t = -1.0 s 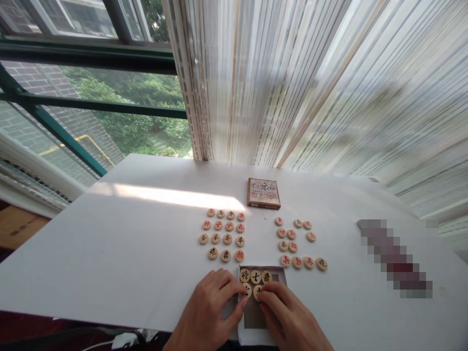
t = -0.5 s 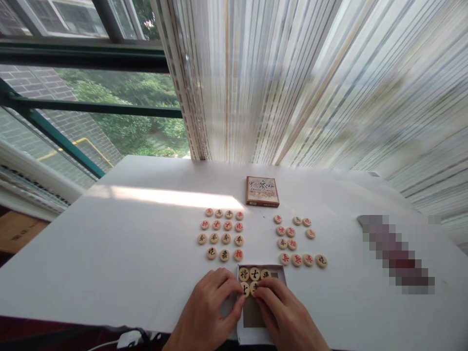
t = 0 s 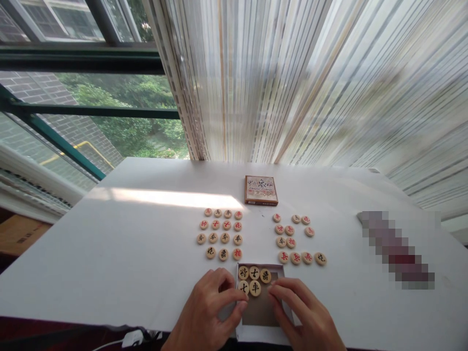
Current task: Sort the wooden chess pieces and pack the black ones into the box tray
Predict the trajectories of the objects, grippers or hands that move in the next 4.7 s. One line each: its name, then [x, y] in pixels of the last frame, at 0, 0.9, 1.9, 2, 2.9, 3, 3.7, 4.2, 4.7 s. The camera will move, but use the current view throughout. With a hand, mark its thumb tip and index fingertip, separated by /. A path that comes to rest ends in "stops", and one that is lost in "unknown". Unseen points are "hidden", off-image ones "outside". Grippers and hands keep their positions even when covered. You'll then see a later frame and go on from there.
wooden chess piece with black elephant character: [223, 254] [223, 254] [221, 274] [222, 274] [262, 284] [262, 284] [265, 284] [267, 278] [272, 274]
left hand: [241, 301]/[247, 301] [220, 268]/[227, 253] [221, 281]/[224, 269] [224, 280]/[226, 266] [266, 295]/[260, 291] [263, 294]/[260, 290] [260, 295]/[257, 293] [260, 288]/[267, 286] [252, 291]/[259, 287]
right hand: [277, 301]/[268, 294] [298, 289]/[293, 288] [298, 288]/[294, 289] [298, 288]/[293, 289] [269, 284]/[263, 279] [270, 284]/[265, 280] [269, 294]/[263, 277] [271, 288]/[262, 266] [275, 285]/[266, 262]

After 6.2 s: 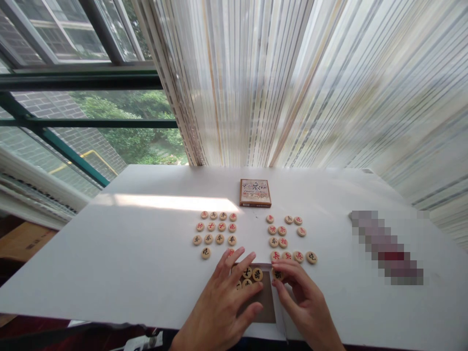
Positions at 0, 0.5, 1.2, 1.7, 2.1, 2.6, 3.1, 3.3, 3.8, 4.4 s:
wooden chess piece with black elephant character: [278, 275] [279, 275] [278, 274] [278, 274] [277, 275] [277, 274] [260, 289] [252, 292] [254, 287] [240, 304]
left hand: [256, 304]/[265, 287] [257, 303]/[264, 283] [260, 307]/[264, 284] [261, 310]/[263, 285] [261, 311]/[262, 287] [249, 295]/[256, 287] [254, 298]/[256, 284] [251, 288]/[251, 285] [234, 292]/[241, 288] [227, 292]/[232, 295]
right hand: [278, 280]/[274, 269] [279, 281]/[275, 268] [279, 280]/[275, 268] [278, 280]/[274, 268] [278, 281]/[274, 268] [278, 280]/[274, 265] [263, 300]/[258, 274] [258, 302]/[250, 281] [256, 294]/[250, 291] [243, 301]/[242, 305]

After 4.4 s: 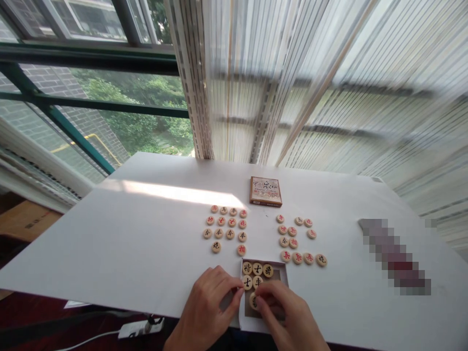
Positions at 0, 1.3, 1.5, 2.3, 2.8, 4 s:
left hand: [239, 287]/[244, 290] [240, 289]/[243, 292] [240, 291]/[244, 294] [245, 304]/[249, 310] stops
right hand: [257, 297]/[255, 301] [253, 306]/[249, 308] [253, 305]/[248, 306] [272, 276]/[269, 277] [276, 277]/[271, 273] [273, 275]/[266, 269]

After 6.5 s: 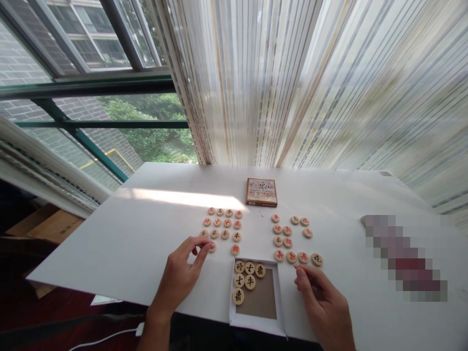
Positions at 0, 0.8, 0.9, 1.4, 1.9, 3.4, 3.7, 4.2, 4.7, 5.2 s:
wooden chess piece with black horse character: [295, 220] [295, 220] [295, 220] [295, 220] [295, 220] [295, 220] [295, 220] [292, 218] [256, 256] [249, 268]
left hand: [210, 247]/[211, 243] [205, 254]/[204, 251] [201, 246]/[200, 244] [205, 227]/[209, 222] [194, 223]/[197, 217] [201, 242]/[203, 238] [227, 269]/[230, 270] [226, 273]/[230, 275] [237, 263]/[237, 251] [247, 269]/[249, 266]
right hand: [298, 272]/[296, 269] [297, 270]/[294, 266] [296, 270]/[294, 266] [294, 268]/[293, 268] [294, 268]/[295, 266] [310, 252]/[304, 244] [297, 220]/[294, 220] [292, 218]/[292, 220] [261, 264]/[255, 257] [254, 279]/[248, 271]

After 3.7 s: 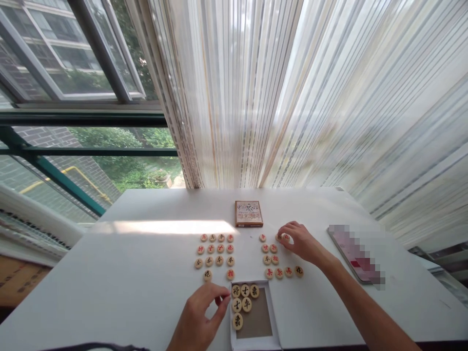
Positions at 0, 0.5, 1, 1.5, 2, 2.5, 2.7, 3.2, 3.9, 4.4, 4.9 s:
wooden chess piece with black horse character: [279, 237] [277, 236] [251, 279] [246, 291] [247, 296] [254, 288] [270, 280] [269, 288] [265, 294] stops
left hand: [227, 297]/[229, 297] [226, 301]/[229, 301] [235, 289]/[233, 276] [245, 293]/[246, 290] [247, 302]/[249, 285] [242, 298]/[244, 281] [237, 295]/[240, 284] [241, 296]/[244, 291] [262, 300]/[266, 291] stops
right hand: [280, 238]/[279, 239] [277, 236]/[276, 238] [256, 286]/[251, 281] [252, 301]/[247, 295] [253, 302]/[249, 292] [261, 291]/[256, 281] [274, 286]/[271, 276] [271, 294]/[268, 279] [267, 294]/[268, 294] [278, 287]/[277, 288] [276, 295]/[272, 295]

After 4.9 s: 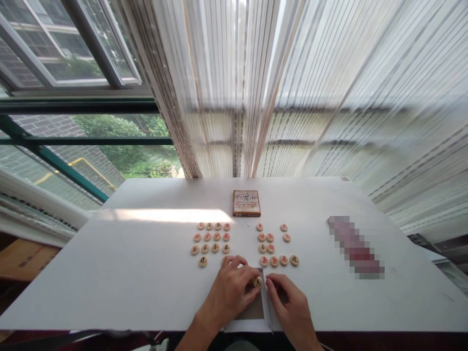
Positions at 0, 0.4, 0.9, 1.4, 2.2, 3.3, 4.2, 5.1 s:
left hand: [256, 286]/[260, 278] [258, 283]/[262, 284] [259, 280]/[263, 280] [250, 285]/[254, 275] [249, 281]/[251, 275] [249, 281]/[252, 276] [244, 282]/[245, 279] [206, 226]/[209, 223]
right hand: [269, 283]/[265, 282] [268, 282]/[263, 280] [268, 283]/[263, 281] [263, 287]/[258, 279] [259, 280]/[256, 275] [259, 281]/[257, 277] [259, 282]/[257, 278] [275, 273]/[274, 271]

